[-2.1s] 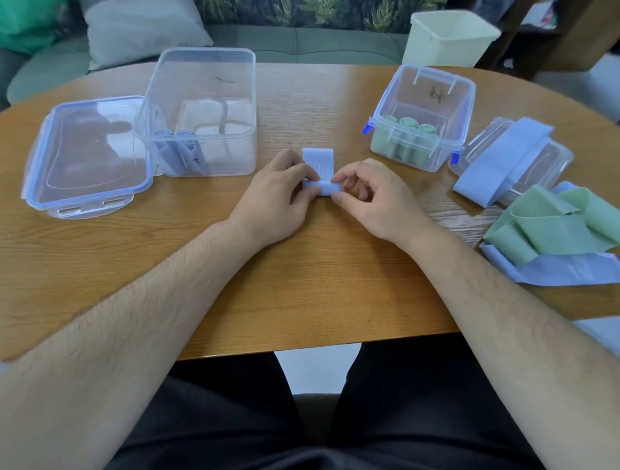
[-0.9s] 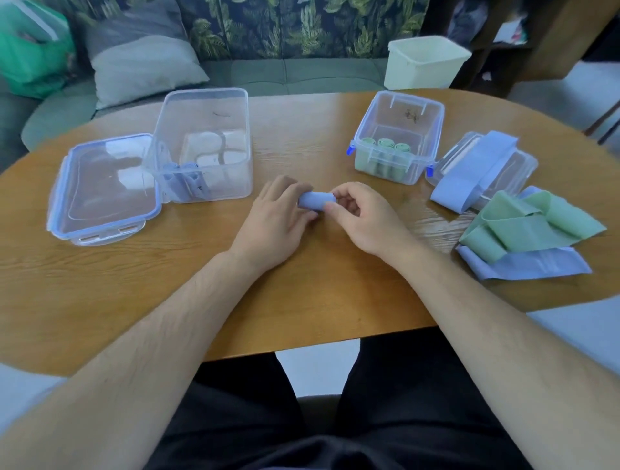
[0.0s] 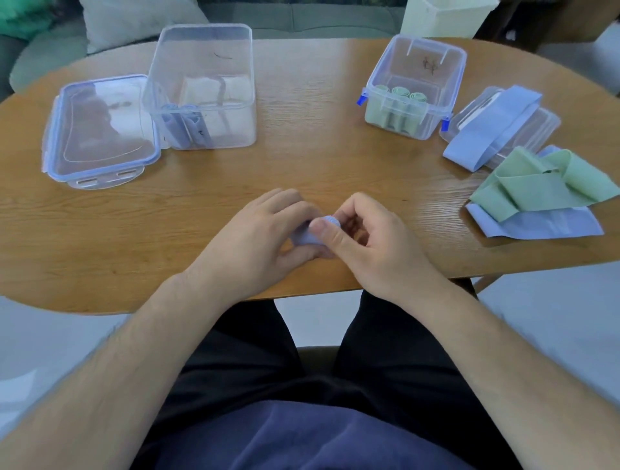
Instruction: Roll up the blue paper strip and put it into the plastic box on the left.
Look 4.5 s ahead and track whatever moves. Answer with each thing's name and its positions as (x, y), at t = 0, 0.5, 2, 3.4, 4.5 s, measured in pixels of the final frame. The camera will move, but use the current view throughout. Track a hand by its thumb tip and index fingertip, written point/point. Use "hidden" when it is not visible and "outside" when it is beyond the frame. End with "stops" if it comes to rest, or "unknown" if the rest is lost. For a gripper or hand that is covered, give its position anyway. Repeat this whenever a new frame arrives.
blue strip: (315, 230) (319, 216) (318, 199) (218, 78) (229, 118)
left hand: (333, 244)/(320, 222) (332, 231)/(328, 205) (327, 200)/(315, 201) (217, 128)/(177, 95) (207, 127)/(191, 114)
right hand: (316, 223)/(333, 232) (322, 216)/(318, 197) (337, 198)/(323, 202) (213, 65)/(209, 57) (214, 116)/(210, 120)

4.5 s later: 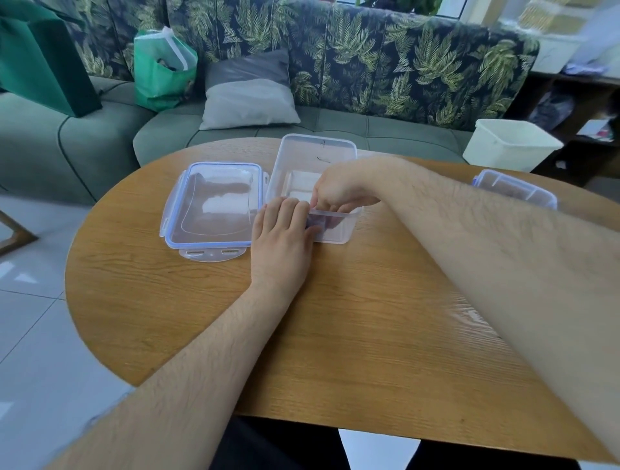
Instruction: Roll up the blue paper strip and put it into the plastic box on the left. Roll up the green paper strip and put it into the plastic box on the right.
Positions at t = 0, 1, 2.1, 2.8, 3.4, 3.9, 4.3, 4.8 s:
blue strip: (330, 219) (316, 226) stops
green strip: outside outside outside (594, 294) (477, 295) (557, 247) (586, 310) (482, 297)
left hand: (313, 225)/(302, 213) (411, 249)/(410, 250) outside (559, 204)/(566, 204) (450, 191)/(458, 201) (528, 115)/(496, 156) (600, 50)/(566, 118) (468, 231)/(469, 229)
right hand: (321, 217)/(313, 217) (429, 243)/(423, 250) outside (563, 225)/(558, 227) (454, 203)/(449, 197) (541, 128)/(553, 151) (601, 85)/(558, 121) (487, 198)/(481, 202)

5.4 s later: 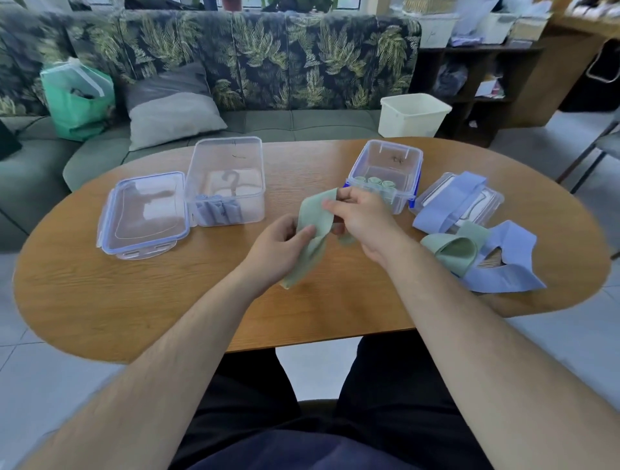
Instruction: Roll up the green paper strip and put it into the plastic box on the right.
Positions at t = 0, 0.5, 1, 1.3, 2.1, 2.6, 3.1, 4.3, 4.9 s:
green strip: (313, 230) (315, 232) (312, 236) (307, 231) (308, 227) (336, 248) (324, 238) (321, 294) (309, 273)
left hand: (314, 224)/(314, 228) (305, 254)/(308, 235) (310, 265)/(303, 243) (294, 253)/(289, 244) (278, 220)/(281, 242) (320, 230)/(311, 218) (312, 206)/(303, 198) (312, 173)/(306, 191) (299, 215)/(296, 206)
right hand: (324, 201)/(323, 200) (330, 211)/(328, 208) (330, 215)/(332, 208) (325, 218)/(327, 212) (316, 209)/(322, 200) (324, 199)/(332, 213) (321, 208)/(326, 208) (314, 173)/(314, 184) (315, 206)/(321, 199)

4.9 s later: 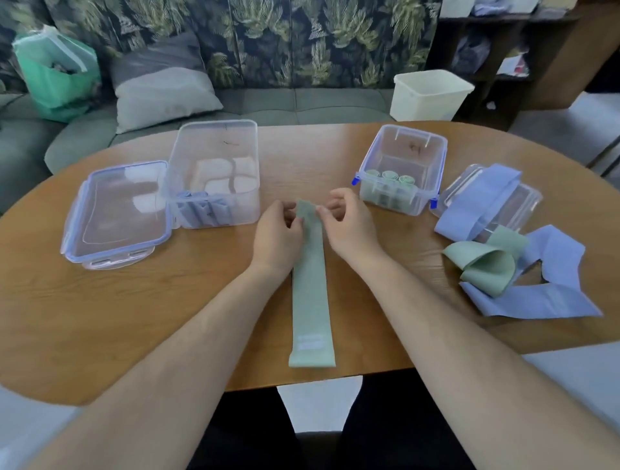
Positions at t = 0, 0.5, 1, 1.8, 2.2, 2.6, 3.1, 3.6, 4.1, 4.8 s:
green strip: (311, 286) (310, 292) (309, 285) (308, 280) (304, 279) (304, 272) stops
left hand: (300, 217)/(297, 206) (292, 224)/(293, 206) (290, 239)/(294, 218) (285, 267)/(293, 243) (286, 289)/(294, 263) (284, 306)/(291, 277) (280, 322)/(289, 292) (284, 334)/(293, 315) (306, 353)/(302, 350) (303, 330)/(303, 330)
right hand: (319, 206)/(327, 197) (329, 221)/(322, 198) (327, 231)/(321, 209) (331, 259)/(329, 235) (331, 285)/(319, 259) (332, 298)/(320, 270) (341, 309)/(331, 282) (330, 336)/(319, 309) (319, 352)/(321, 355) (323, 330)/(319, 332)

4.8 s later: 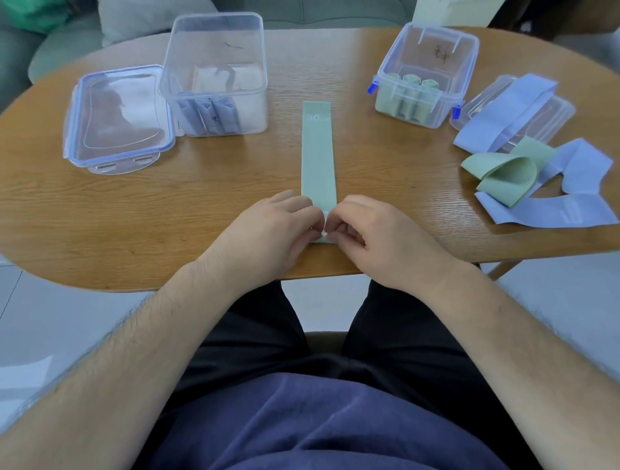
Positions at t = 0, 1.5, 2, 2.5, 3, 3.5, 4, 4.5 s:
green strip: (319, 172) (318, 163) (321, 176) (321, 170) (320, 165) (320, 159) (321, 154) (321, 146)
left hand: (316, 229)/(316, 231) (309, 214)/(307, 207) (311, 224)/(313, 224) (311, 216)/(316, 202) (312, 212)/(316, 191) (315, 200)/(315, 190) (319, 189)/(320, 176) (320, 172)/(317, 160)
right hand: (335, 231)/(331, 233) (336, 214)/(331, 206) (341, 225)/(332, 222) (340, 215)/(330, 203) (334, 202)/(328, 197) (334, 196)/(330, 189) (340, 182)/(330, 174) (337, 165)/(331, 160)

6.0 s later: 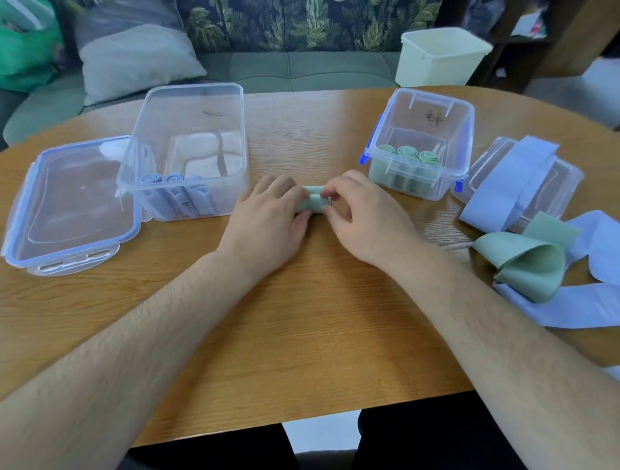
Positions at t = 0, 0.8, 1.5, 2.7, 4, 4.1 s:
green strip: (314, 200) (323, 192) (329, 303) (308, 289) (446, 199) (487, 140)
left hand: (305, 212)/(301, 199) (321, 200)/(319, 177) (342, 327)/(331, 289) (325, 305)/(312, 291) (455, 228)/(437, 180) (451, 202)/(429, 156)
right hand: (325, 204)/(323, 195) (331, 195)/(321, 176) (319, 316)/(336, 296) (328, 283)/(322, 291) (465, 192)/(459, 178) (497, 132)/(496, 116)

